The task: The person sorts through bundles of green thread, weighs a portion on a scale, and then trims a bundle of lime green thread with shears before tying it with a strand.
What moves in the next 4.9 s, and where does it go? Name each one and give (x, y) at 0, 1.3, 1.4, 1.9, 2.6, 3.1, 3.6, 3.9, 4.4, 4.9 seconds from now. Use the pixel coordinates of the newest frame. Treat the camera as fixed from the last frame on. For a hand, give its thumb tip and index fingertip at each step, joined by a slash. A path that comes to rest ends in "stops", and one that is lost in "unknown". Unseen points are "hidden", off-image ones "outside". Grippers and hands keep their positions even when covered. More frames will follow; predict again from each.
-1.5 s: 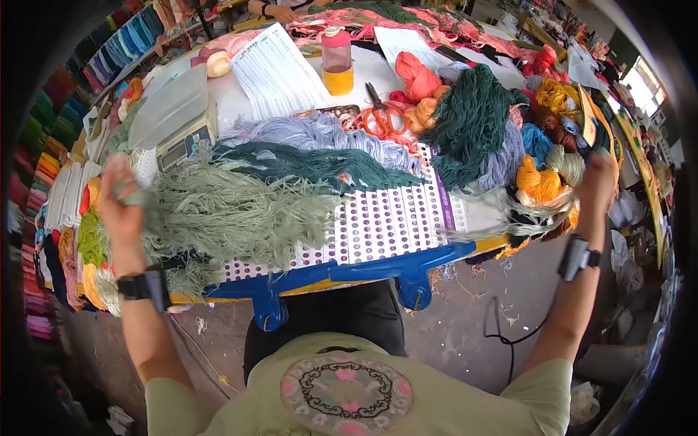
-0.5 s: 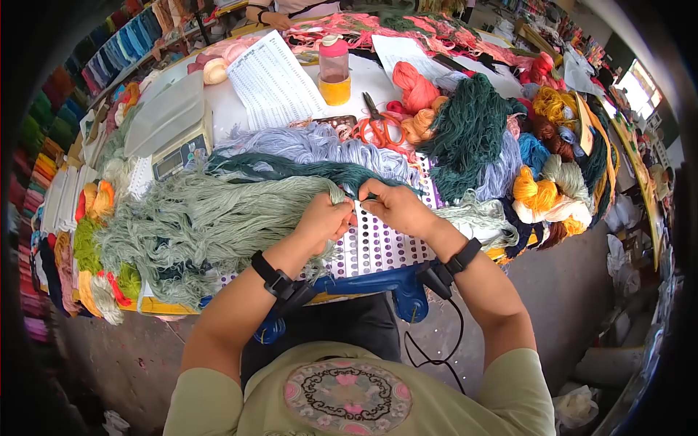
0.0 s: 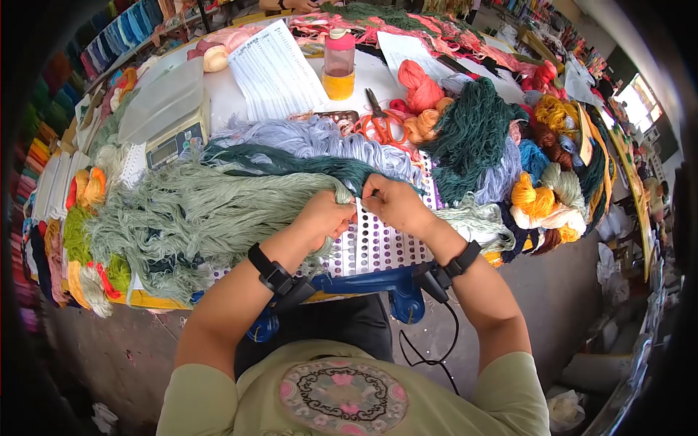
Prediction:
sage green thread bundle: (224, 216) (211, 215) (213, 213) (217, 213) (212, 207) (218, 202) (210, 200) (167, 224) (164, 251) (226, 220)
left hand: (356, 206)/(355, 213) (330, 195)/(328, 199) (336, 195)/(338, 198) (354, 213)/(361, 213) (342, 189)/(340, 186) (328, 213)/(320, 205) (325, 189)/(319, 191) (243, 146)/(305, 142) (254, 175)/(343, 152) (124, 176)/(128, 167)
right hand: (367, 202)/(370, 198) (366, 203)/(369, 197) (365, 205)/(367, 198) (360, 207)/(367, 204) (359, 201)/(371, 194) (367, 202)/(368, 196) (369, 201)/(367, 198) (360, 195)/(362, 184) (356, 208)/(354, 213) (546, 191)/(544, 192)

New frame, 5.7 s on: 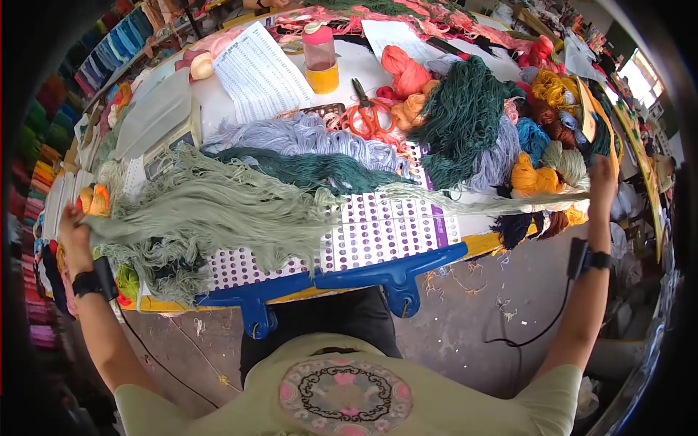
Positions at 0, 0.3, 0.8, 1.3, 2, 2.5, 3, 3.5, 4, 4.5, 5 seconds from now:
sage green thread bundle: (224, 213) (226, 215) (218, 215) (221, 215) (204, 213) (218, 214) (205, 213) (194, 217) (212, 210) (212, 202) (215, 203)
left hand: (74, 195)/(77, 196) (168, 159)/(182, 146) (357, 205)/(351, 209) (358, 200)/(355, 209) (307, 191)/(312, 202) (351, 205)/(363, 205) (308, 186)/(317, 186) (236, 161)/(239, 155) (343, 200)/(334, 195) (322, 206)/(313, 200) (354, 203)/(340, 205)
right hand: (593, 156)/(590, 156) (498, 128)/(494, 125) (369, 196)/(369, 193) (366, 192)/(369, 184) (365, 194)/(367, 189) (363, 200)/(369, 193) (360, 189)/(367, 191) (354, 196)/(366, 191) (368, 194)/(367, 187) (368, 191)/(366, 188) (371, 200)/(370, 192)

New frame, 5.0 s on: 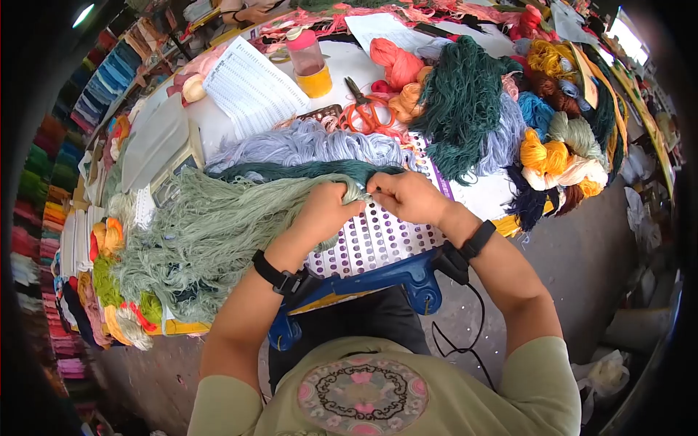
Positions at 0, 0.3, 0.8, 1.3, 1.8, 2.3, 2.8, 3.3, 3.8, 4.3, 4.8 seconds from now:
sage green thread bundle: (224, 223) (223, 223) (217, 217) (166, 258) (151, 291) (212, 253) (210, 241) (234, 226) (237, 223) (228, 226) (221, 227)
left hand: (363, 204)/(349, 208) (361, 205)/(345, 211) (306, 209)/(293, 206) (151, 204)/(191, 188) (177, 242)/(246, 181) (151, 205)/(156, 188) (272, 171)/(293, 164) (378, 205)/(374, 209) (377, 194)/(376, 202) (344, 191)/(345, 194) (345, 192)/(348, 198)
right hand: (379, 199)/(377, 191) (371, 200)/(378, 190) (376, 190)/(376, 187) (364, 194)/(365, 190) (297, 234)/(296, 232) (544, 145)/(539, 151) (441, 159)/(434, 155) (387, 195)/(386, 189) (385, 191)/(387, 185) (387, 189)/(388, 182) (384, 195)/(387, 186)

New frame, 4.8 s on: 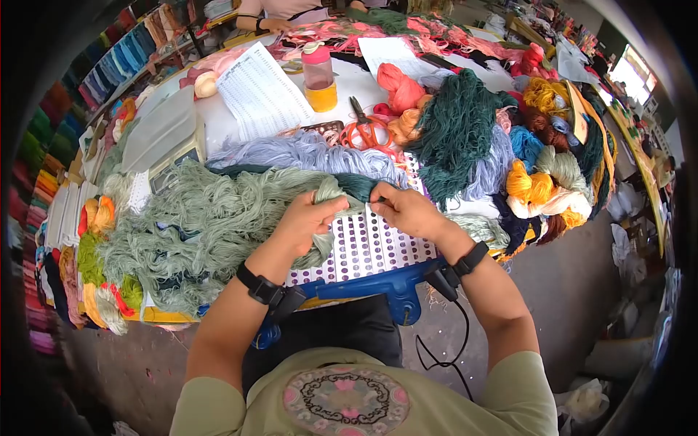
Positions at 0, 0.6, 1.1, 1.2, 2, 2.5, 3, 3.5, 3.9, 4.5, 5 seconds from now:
sage green thread bundle: (218, 218) (218, 220) (207, 224) (222, 225) (176, 234) (183, 247) (243, 227) (260, 222) (240, 211) (249, 210) (233, 211)
left hand: (340, 201)/(342, 208) (313, 190)/(320, 188) (327, 181)/(329, 183) (364, 204)/(352, 207) (221, 185)/(262, 193) (253, 188)/(329, 152) (219, 176)/(239, 157) (183, 148)/(195, 140) (382, 210)/(377, 216) (384, 205)/(380, 212) (336, 195)/(340, 199)
right hand: (375, 208)/(378, 201) (374, 204)/(378, 200) (368, 210)/(379, 199) (371, 211)/(382, 198) (375, 212)/(376, 202) (327, 211)/(330, 203) (488, 162)/(478, 164) (539, 162)/(538, 150) (391, 202)/(390, 198) stops

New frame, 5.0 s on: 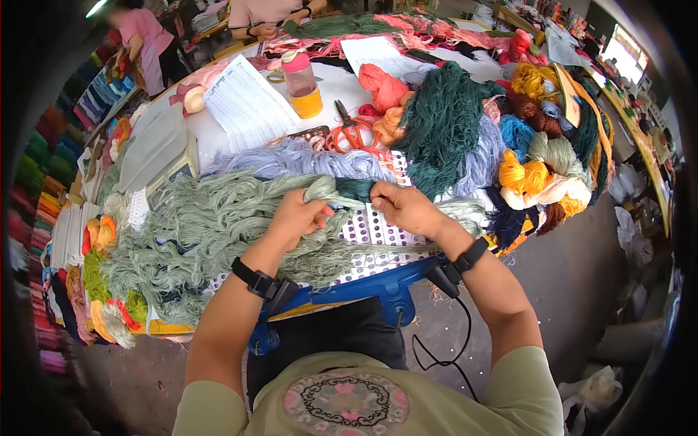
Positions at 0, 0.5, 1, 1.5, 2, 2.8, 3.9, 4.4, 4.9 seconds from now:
sage green thread bundle: (224, 223) (227, 225) (228, 230) (239, 226) (225, 231) (232, 221) (237, 236) (249, 229) (247, 217)
left hand: (322, 201)/(327, 204) (351, 198)/(361, 212) (357, 202)/(364, 203) (133, 173)/(137, 167) (361, 204)/(356, 204) (315, 217)/(311, 220) (144, 200)/(153, 194) (236, 152)/(251, 144) (85, 208)/(87, 204)
right hand: (376, 201)/(377, 200) (373, 210)/(377, 205) (369, 202)/(377, 203) (372, 200)/(378, 205) (366, 209)/(377, 201) (376, 200)/(378, 199) (544, 167)/(533, 174) (457, 149)/(454, 150) (613, 146)/(610, 145)

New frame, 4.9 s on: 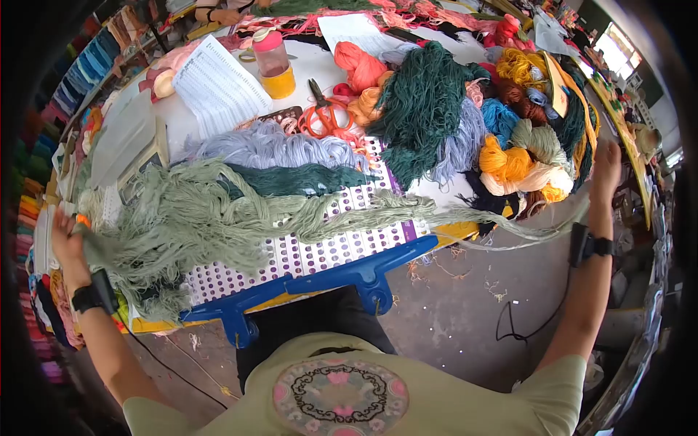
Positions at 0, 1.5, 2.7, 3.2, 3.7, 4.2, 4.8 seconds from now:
sage green thread bundle: (213, 218) (211, 210) (206, 210) (197, 217) (210, 210) (211, 212) (203, 209)
left hand: (59, 212)/(61, 207) (355, 197)/(351, 200) (331, 185)/(331, 190) (336, 189)/(335, 195) (361, 199)/(363, 202) (178, 162)/(179, 156) (326, 201)/(315, 197)
right hand: (601, 141)/(598, 140) (366, 188)/(365, 185) (367, 184)/(368, 178) (363, 189)/(367, 182) (362, 197)/(364, 188) (358, 187)/(366, 183) (365, 182)/(366, 177)

